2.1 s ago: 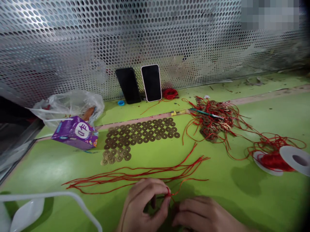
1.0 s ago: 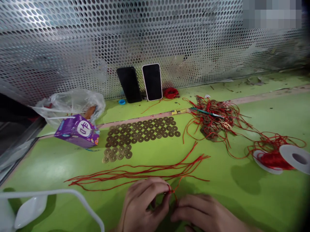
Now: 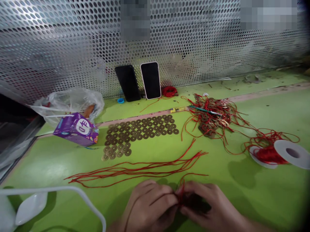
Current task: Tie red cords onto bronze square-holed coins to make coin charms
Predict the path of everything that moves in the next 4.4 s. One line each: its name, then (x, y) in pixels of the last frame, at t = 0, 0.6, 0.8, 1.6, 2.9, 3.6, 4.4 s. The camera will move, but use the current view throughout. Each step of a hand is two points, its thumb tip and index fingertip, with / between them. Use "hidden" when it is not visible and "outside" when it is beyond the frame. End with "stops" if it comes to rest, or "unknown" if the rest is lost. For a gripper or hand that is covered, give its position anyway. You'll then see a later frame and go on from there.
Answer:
knotted red cord: (180, 196) (184, 198) (173, 196) (164, 180) (180, 201) (178, 197) (180, 195)
left hand: (174, 199)/(178, 207) (174, 206)/(181, 209) (166, 198)/(171, 202) (162, 181)/(164, 182) (176, 205)/(180, 208) (177, 200)/(172, 204) unknown
right hand: (182, 207)/(178, 203) (197, 191)/(197, 193) (186, 189)/(183, 164) (188, 201)/(180, 187) (181, 202)/(180, 204) (183, 204)/(178, 205) (177, 205)/(180, 207)

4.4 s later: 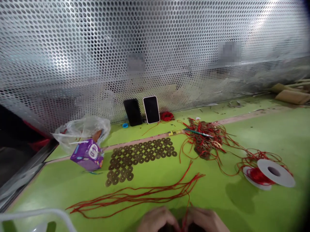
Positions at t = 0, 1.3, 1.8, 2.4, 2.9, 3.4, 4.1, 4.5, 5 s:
knotted red cord: (184, 224) hidden hidden (174, 216) (171, 207) (177, 212) (175, 215) (183, 230) outside

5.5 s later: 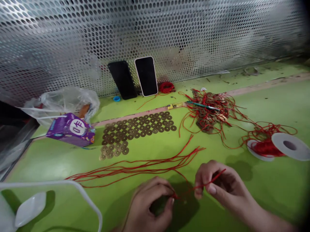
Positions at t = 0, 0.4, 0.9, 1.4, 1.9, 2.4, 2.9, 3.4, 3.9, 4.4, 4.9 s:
knotted red cord: (177, 195) (177, 198) (171, 191) (167, 186) (165, 184) (170, 186) (178, 195) (180, 199) (182, 196) (179, 195) (179, 196)
left hand: (170, 198)/(176, 203) (173, 201)/(176, 207) (166, 193)/(169, 201) (163, 187)/(167, 197) (160, 183)/(165, 192) (166, 188)/(172, 193) (176, 198)/(180, 204) (181, 203)/(182, 208) (175, 199)/(177, 199) (171, 198)/(175, 195) (170, 197)/(176, 200)
right hand: (203, 189)/(203, 188) (190, 186)/(188, 183) (186, 200)/(182, 176) (185, 197)/(182, 203) (186, 200)/(183, 204) (184, 201)/(178, 194) (184, 192)/(179, 195) (184, 195)/(181, 197) (190, 198)/(188, 200) (181, 204)/(179, 199) (181, 202)/(180, 200)

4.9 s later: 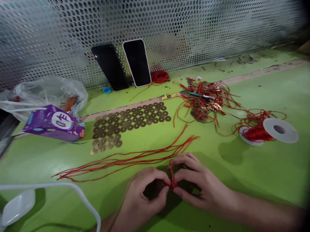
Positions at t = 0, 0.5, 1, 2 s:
left hand: (164, 186)/(169, 188) (164, 186)/(167, 192) (163, 185)/(171, 178) (170, 191)/(171, 190)

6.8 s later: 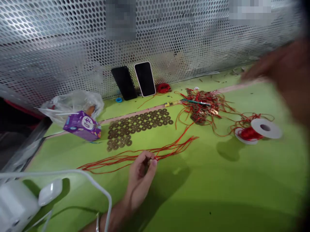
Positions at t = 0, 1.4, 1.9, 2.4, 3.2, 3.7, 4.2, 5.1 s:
knotted red cord: (156, 159) (156, 159) (153, 154) (156, 155) (170, 156) (172, 163) (178, 171) (178, 170)
left hand: (157, 158)/(155, 163) (157, 159)/(157, 166) (157, 154)/(154, 158) (160, 157)/(157, 161) (170, 160)/(167, 164) (168, 163)/(164, 169) (181, 177)/(176, 183) (179, 175)/(174, 174)

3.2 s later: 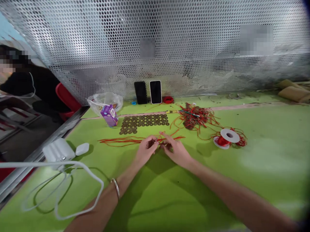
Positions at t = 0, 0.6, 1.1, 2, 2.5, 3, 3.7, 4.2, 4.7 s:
knotted red cord: (160, 142) (160, 144) (163, 150) (162, 148) (161, 150) (162, 151) (162, 151) (161, 148) (159, 148)
left hand: (159, 142)/(157, 146) (157, 143)/(155, 148) (163, 153)/(160, 157) (162, 150)/(160, 151) (161, 152)/(159, 154) (163, 152)/(160, 156) (165, 150)/(162, 158) (162, 147)/(161, 156) (159, 148)/(160, 153)
right hand: (164, 148)/(159, 135) (165, 147)/(166, 146) (161, 152)/(158, 144) (162, 145)/(165, 153) (161, 149)/(162, 156) (161, 149)/(163, 157) (161, 149)/(163, 158) (163, 150)/(164, 161) (160, 159)/(164, 167)

